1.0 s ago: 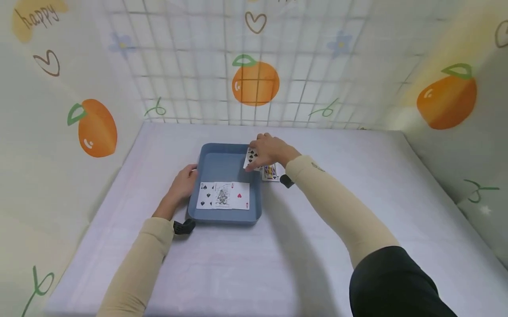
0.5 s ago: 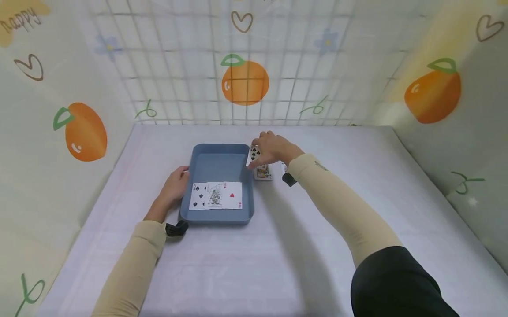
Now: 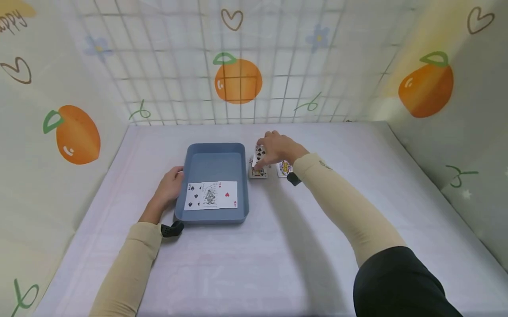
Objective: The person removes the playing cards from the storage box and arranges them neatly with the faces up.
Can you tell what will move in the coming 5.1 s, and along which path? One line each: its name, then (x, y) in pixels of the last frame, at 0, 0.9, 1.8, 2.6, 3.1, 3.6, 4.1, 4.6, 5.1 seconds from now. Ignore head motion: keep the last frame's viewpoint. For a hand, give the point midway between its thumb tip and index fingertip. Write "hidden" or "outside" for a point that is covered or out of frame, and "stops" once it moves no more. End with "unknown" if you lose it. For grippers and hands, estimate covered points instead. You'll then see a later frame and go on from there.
ten of spades card: (260, 158) (274, 159) (290, 162) (303, 164) (306, 166) stops
right hand: (271, 157) (286, 159) (304, 163) (314, 165) (316, 167) (316, 166) (317, 165) (316, 159) (304, 157)

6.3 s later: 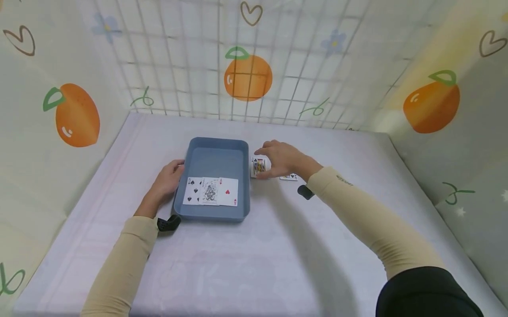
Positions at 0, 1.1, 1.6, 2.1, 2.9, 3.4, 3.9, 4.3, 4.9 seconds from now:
ace of hearts card: (228, 192) (228, 192) (227, 191) (227, 191) (228, 190) (231, 184) (237, 182) (247, 181) (260, 182)
right hand: (272, 165) (243, 184) (238, 188) (236, 189) (238, 189) (241, 184) (248, 181) (256, 181) (270, 182)

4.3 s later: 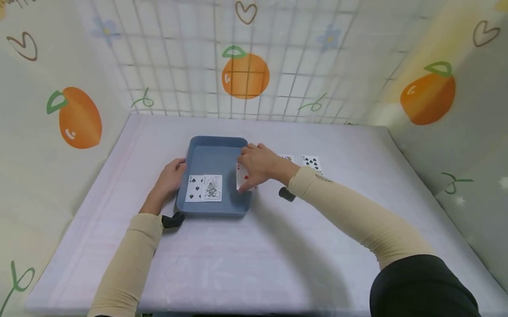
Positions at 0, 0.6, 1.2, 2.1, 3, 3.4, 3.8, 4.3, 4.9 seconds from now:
ace of hearts card: (246, 177) (261, 179) (267, 185) (264, 191) (263, 190) (257, 195) stops
right hand: (255, 177) (269, 178) (273, 184) (270, 192) (270, 188) (270, 179) (266, 174) (254, 174) (238, 180)

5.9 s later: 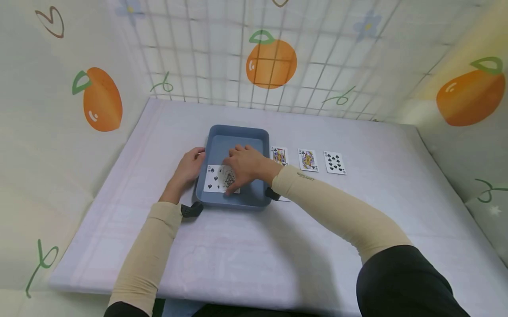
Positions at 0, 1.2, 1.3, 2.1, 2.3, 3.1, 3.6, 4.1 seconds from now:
joker card: (229, 180) (232, 179) (232, 179) (248, 174) (253, 171) (279, 172) (289, 173) (301, 178)
right hand: (242, 178) (246, 179) (246, 178) (263, 173) (269, 171) (295, 174) (304, 175) (315, 181)

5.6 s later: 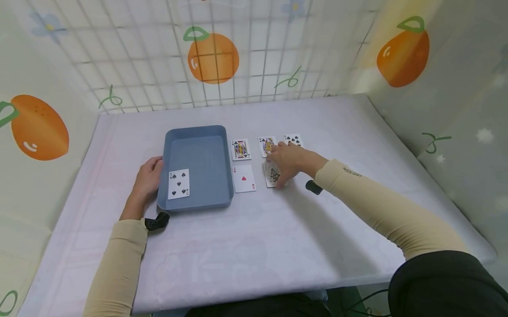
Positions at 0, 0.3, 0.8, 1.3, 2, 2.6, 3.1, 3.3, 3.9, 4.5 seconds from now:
right hand: (286, 174) (287, 175) (288, 175) (285, 168) (263, 159) (247, 158) (236, 160) (229, 161) (214, 166) (204, 172)

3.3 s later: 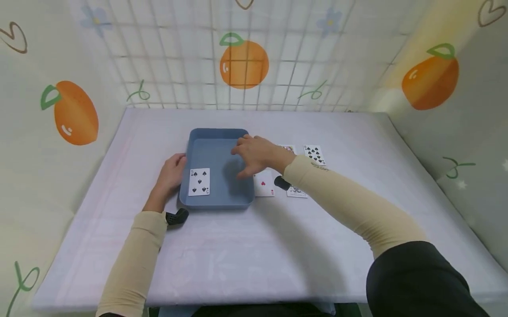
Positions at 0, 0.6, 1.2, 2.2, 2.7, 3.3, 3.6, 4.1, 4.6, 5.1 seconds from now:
five of spades card: (199, 182) (199, 182) (199, 182) (199, 182) (198, 182) (199, 182) (200, 182) (205, 180) (213, 177) (222, 174)
right hand: (252, 165) (236, 168) (226, 174) (215, 178) (211, 180) (212, 179) (212, 179) (217, 179) (225, 176) (236, 174)

